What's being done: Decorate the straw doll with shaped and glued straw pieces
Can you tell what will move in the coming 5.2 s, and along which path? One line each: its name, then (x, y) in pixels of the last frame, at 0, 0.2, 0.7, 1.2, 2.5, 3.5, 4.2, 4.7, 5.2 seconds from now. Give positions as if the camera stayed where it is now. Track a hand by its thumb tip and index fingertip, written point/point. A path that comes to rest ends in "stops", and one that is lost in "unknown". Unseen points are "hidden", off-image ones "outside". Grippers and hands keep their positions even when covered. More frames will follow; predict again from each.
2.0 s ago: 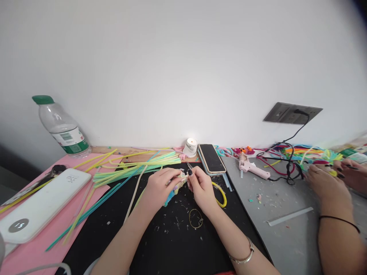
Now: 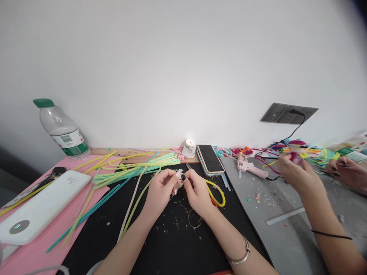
left hand: (180, 173)/(180, 182) (180, 173)/(179, 182) (180, 172)/(176, 185) (180, 172)/(177, 185) (177, 176)/(174, 190) (179, 177)/(172, 190) (176, 172)/(177, 182) (162, 163)/(164, 164) (155, 173)/(157, 169)
right hand: (184, 178)/(184, 185) (184, 179)/(184, 186) (184, 177)/(184, 178) (183, 174)/(185, 178) (183, 182)/(177, 183) (181, 185)/(178, 188) (184, 180)/(182, 185) (191, 172)/(189, 172) (253, 169)/(252, 165)

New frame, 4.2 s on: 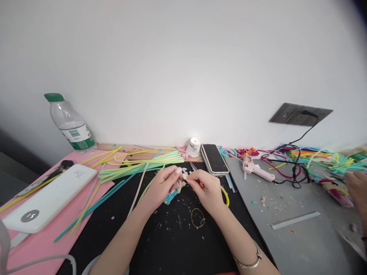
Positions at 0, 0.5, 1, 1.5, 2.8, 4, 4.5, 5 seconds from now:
pastel straw doll: (174, 191) (174, 191) (174, 191) (174, 191) (198, 165) (181, 139) (173, 139) (227, 137)
pink hot glue gun: (255, 169) (255, 169) (251, 166) (260, 159) (232, 158) (231, 160) (240, 159) (286, 156)
small cream straw piece: (185, 177) (194, 178) stops
long translucent glue stick: hidden hidden hidden hidden (220, 150) (197, 152) (189, 156) (230, 156)
left hand: (181, 171)/(182, 181) (167, 160)/(169, 162) (159, 171)/(162, 167) (167, 173)/(167, 168) (211, 178)/(211, 158) (184, 140)/(187, 132) (173, 140)/(178, 133) (231, 137)/(230, 134)
right hand: (189, 179)/(187, 184) (196, 171)/(194, 172) (260, 171)/(258, 167) (263, 166)/(266, 159) (232, 165)/(230, 164) (232, 167)/(227, 161) (241, 166)/(237, 165) (276, 164)/(273, 158)

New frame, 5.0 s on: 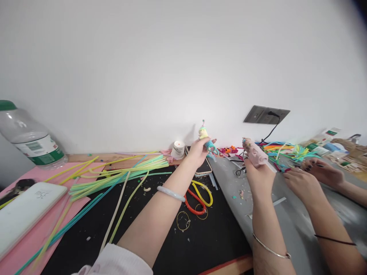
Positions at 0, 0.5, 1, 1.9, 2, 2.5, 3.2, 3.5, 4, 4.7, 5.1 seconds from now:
pastel straw doll: (206, 139) (185, 148) (150, 175) (150, 177) (150, 177) (145, 175) (110, 175) (117, 162) (139, 162) (155, 181) (159, 183)
pink hot glue gun: (255, 153) (225, 150) (183, 171) (177, 175) (178, 175) (197, 164) (226, 180) (226, 183) (226, 188) stops
small cream straw piece: (168, 185) (168, 185) (168, 185) (168, 185) (168, 185) (168, 185) (168, 185) (168, 185) (162, 181) (153, 176) (155, 177)
long translucent glue stick: (211, 156) (195, 159) stops
left hand: (210, 139)/(209, 136) (195, 151)/(191, 145) (157, 177)/(155, 165) (157, 180)/(156, 167) (157, 180)/(156, 167) (152, 177)/(149, 166) (121, 177)/(116, 170) (127, 162)/(122, 156) (145, 165)/(140, 154) (161, 184)/(161, 169) (164, 187)/(164, 174)
right hand: (249, 160)/(247, 154) (219, 157)/(217, 157) (181, 178)/(178, 172) (177, 182)/(172, 175) (177, 183)/(173, 178) (196, 171)/(193, 166) (235, 187)/(230, 179) (212, 175)/(208, 173) (179, 176)/(175, 178) (169, 174)/(169, 171) (169, 175)/(169, 173)

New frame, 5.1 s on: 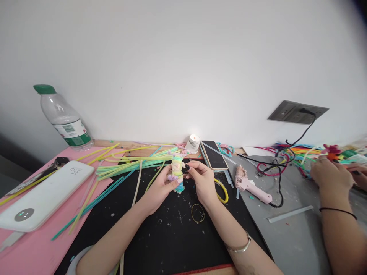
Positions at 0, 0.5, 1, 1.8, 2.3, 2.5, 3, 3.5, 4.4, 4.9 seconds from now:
pastel straw doll: (177, 173) (178, 174) (178, 173) (177, 172) (178, 172) (178, 172) (178, 171) (173, 169) (170, 168) (169, 168)
pink hot glue gun: (250, 186) (250, 186) (250, 186) (250, 186) (250, 186) (250, 186) (250, 186) (250, 186) (248, 180) (252, 178)
left hand: (182, 178)/(182, 165) (184, 179)/(182, 165) (184, 180)/(182, 165) (185, 181)/(180, 165) (186, 182)/(182, 166) (186, 182)/(182, 166) (185, 183)/(182, 168) (180, 176)/(175, 163) (178, 175)/(169, 159) (174, 177)/(170, 161)
right hand: (187, 166)/(187, 165) (187, 166)/(187, 169) (186, 167)/(186, 171) (188, 166)/(188, 166) (186, 166)/(187, 170) (187, 166)/(187, 170) (187, 166)/(188, 172) (208, 158)/(208, 158) (248, 185)/(255, 178) (251, 182)/(256, 177)

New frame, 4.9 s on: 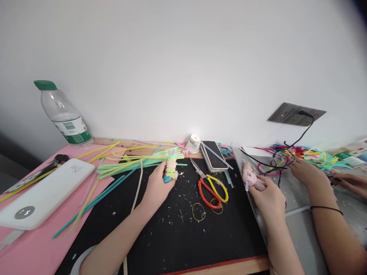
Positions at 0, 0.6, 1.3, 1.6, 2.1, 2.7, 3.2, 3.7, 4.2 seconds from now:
pastel straw doll: (171, 167) (172, 169) (174, 171) (174, 172) (169, 169) (161, 163) (146, 158) (146, 159) (160, 165)
pink hot glue gun: (251, 178) (213, 173) (200, 173) (199, 174) (216, 170) (248, 180) (250, 185) stops
small curved cream straw piece: hidden hidden hidden hidden hidden hidden (164, 177) (165, 179) (179, 166)
left hand: (175, 176)/(171, 160) (171, 179)/(172, 160) (172, 180)/(175, 162) (172, 180)/(174, 162) (169, 178)/(170, 160) (165, 171)/(161, 159) (157, 163)/(149, 155) (158, 165)/(151, 156) (166, 173)/(159, 158)
right hand: (250, 183)/(256, 178) (214, 182)/(206, 177) (201, 181)/(195, 177) (200, 182)/(196, 181) (215, 178)/(208, 168) (255, 188)/(249, 178) (209, 176)/(204, 177) (171, 179)/(166, 180) (182, 169)/(179, 168)

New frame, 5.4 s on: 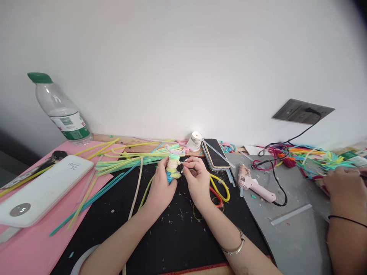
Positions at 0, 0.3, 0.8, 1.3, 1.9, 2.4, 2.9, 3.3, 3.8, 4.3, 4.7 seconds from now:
left hand: (173, 178)/(171, 158) (172, 179)/(171, 158) (172, 177)/(169, 158) (172, 178)/(171, 158) (172, 178)/(172, 159) (172, 179)/(173, 159) (178, 171)/(174, 155) (177, 171)/(175, 158) (176, 173)/(174, 160) (177, 176)/(173, 160) (178, 176)/(173, 163)
right hand: (185, 166)/(182, 167) (184, 167)/(182, 168) (185, 166)/(183, 164) (184, 168)/(179, 170) (185, 167)/(180, 169) (185, 167)/(180, 169) (190, 163)/(189, 166) (181, 173)/(179, 166) stops

